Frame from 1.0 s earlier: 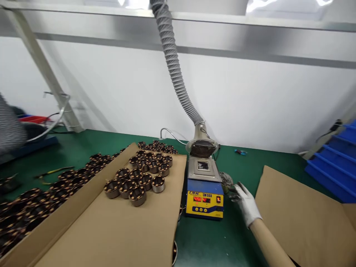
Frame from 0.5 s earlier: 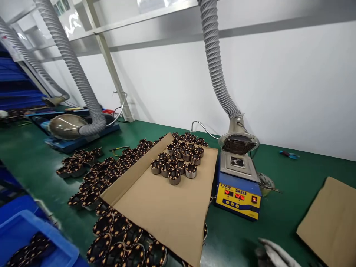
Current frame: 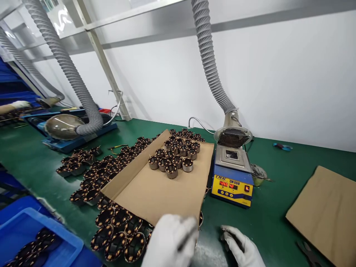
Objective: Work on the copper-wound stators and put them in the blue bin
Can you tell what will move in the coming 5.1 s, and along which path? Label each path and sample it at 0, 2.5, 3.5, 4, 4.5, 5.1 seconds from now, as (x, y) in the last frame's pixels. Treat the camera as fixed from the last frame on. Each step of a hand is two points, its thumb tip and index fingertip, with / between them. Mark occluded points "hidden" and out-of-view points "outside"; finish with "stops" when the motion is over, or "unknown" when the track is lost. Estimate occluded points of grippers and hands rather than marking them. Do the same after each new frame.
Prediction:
copper-wound stator: (171, 171) outside outside outside outside outside
left hand: (189, 219)/(191, 210) outside (258, 257)/(259, 252) outside/(261, 254) (258, 245)/(253, 241) (247, 231)/(249, 234)
right hand: (225, 234)/(220, 229) outside outside/(249, 265) (275, 266)/(246, 253) unknown

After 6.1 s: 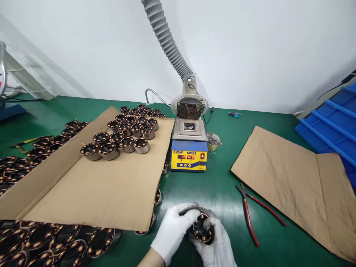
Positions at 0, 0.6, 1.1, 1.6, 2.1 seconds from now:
left hand: (200, 212)/(200, 208) (203, 204)/(204, 202) (199, 209)/(199, 209) (202, 200)/(200, 200) (200, 211)/(203, 211)

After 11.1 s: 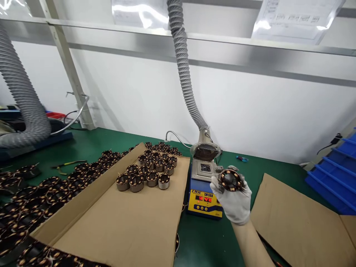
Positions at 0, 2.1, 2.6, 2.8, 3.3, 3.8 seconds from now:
copper-wound stator: (230, 182) outside hidden hidden hidden hidden
copper-wound stator: (164, 182) (164, 182) (164, 182) (164, 180) (211, 263) outside

